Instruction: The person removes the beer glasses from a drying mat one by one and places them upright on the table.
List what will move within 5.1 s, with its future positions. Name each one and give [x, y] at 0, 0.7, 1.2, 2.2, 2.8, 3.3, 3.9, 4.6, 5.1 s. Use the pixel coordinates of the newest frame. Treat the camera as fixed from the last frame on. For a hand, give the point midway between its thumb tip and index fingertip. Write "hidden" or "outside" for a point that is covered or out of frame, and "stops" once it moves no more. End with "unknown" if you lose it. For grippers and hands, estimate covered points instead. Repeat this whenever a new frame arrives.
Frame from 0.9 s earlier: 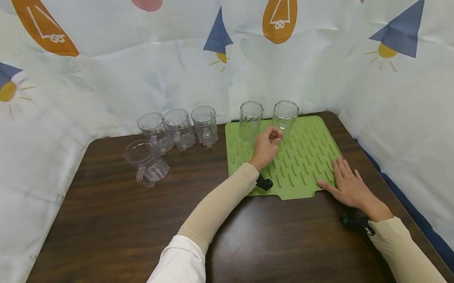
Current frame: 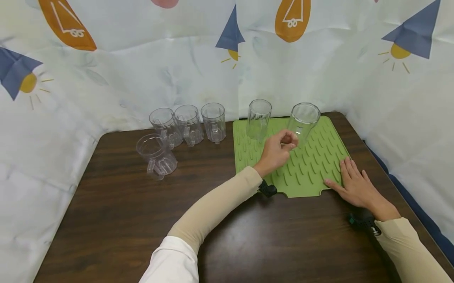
clear beer mug with handle: [302, 123] [297, 126] [294, 135] [276, 148] [263, 152] [257, 154] [249, 150] stops
left hand: [290, 143] [284, 149] [276, 157] [255, 172] [245, 177] [239, 180] [232, 174] stops

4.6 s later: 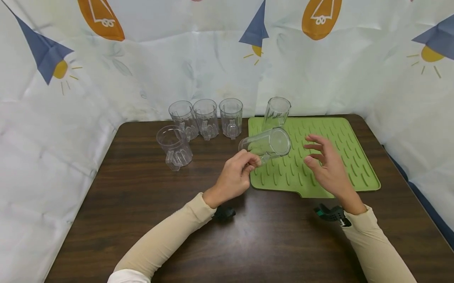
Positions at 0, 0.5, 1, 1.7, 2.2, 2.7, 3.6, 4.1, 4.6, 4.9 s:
clear beer mug with handle: [265, 144] [266, 145] [268, 148] [271, 150] [271, 152] [272, 152] [282, 140] [285, 135] [282, 135] [280, 136]
left hand: [250, 165] [248, 168] [254, 171] [259, 176] [264, 175] [264, 176] [257, 155] [243, 146] [249, 152] [255, 153]
right hand: [301, 145] [292, 147] [288, 150] [284, 154] [284, 154] [285, 154] [295, 144] [300, 139] [296, 141] [294, 142]

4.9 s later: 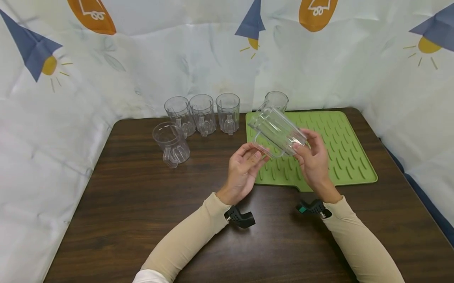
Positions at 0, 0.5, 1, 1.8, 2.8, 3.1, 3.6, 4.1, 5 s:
clear beer mug with handle: [279, 131] [277, 131] [275, 132] [270, 129] [242, 130] [233, 132] [220, 135] [209, 138] [198, 142]
left hand: [254, 149] [254, 146] [254, 149] [248, 145] [227, 148] [220, 151] [207, 154] [198, 157] [190, 161]
right hand: [293, 137] [291, 138] [290, 139] [319, 128] [344, 145] [347, 152] [351, 161] [352, 166] [354, 167]

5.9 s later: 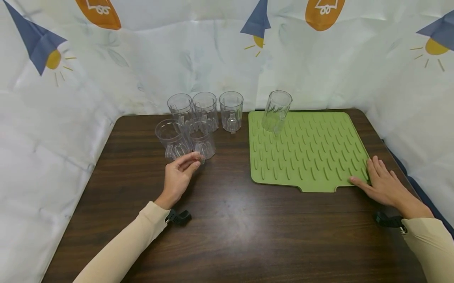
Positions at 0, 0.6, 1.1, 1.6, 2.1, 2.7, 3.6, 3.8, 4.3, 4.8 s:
left hand: [192, 159] [181, 167] [201, 160] [227, 144] [244, 139] [259, 130] [273, 122] [274, 122] [277, 123] [278, 125]

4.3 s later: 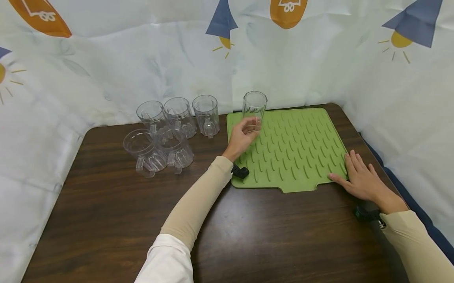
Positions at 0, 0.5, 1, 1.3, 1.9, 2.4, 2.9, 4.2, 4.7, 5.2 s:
clear beer mug with handle: [253, 111] [254, 112] [256, 113] [255, 115] [256, 114] [255, 114] [257, 118] [258, 130] [259, 135] [259, 139]
left hand: [254, 125] [255, 126] [252, 127] [250, 129] [246, 131] [243, 133] [242, 136] [240, 154] [248, 157] [248, 161]

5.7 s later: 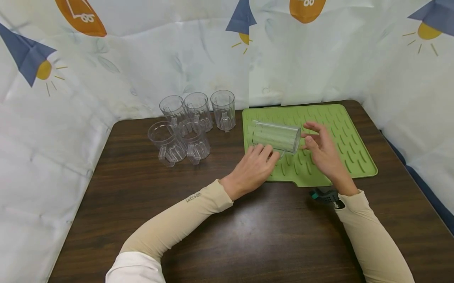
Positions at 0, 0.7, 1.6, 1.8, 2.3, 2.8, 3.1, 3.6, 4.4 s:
clear beer mug with handle: [276, 136] [277, 139] [277, 138] [278, 136] [282, 131] [282, 127] [281, 126] [279, 126] [275, 127]
left hand: [267, 158] [272, 161] [271, 163] [268, 158] [254, 145] [247, 142] [250, 145] stops
right hand: [301, 129] [287, 137] [288, 137] [289, 135] [293, 132] [294, 129] [293, 127] [292, 126] [287, 129]

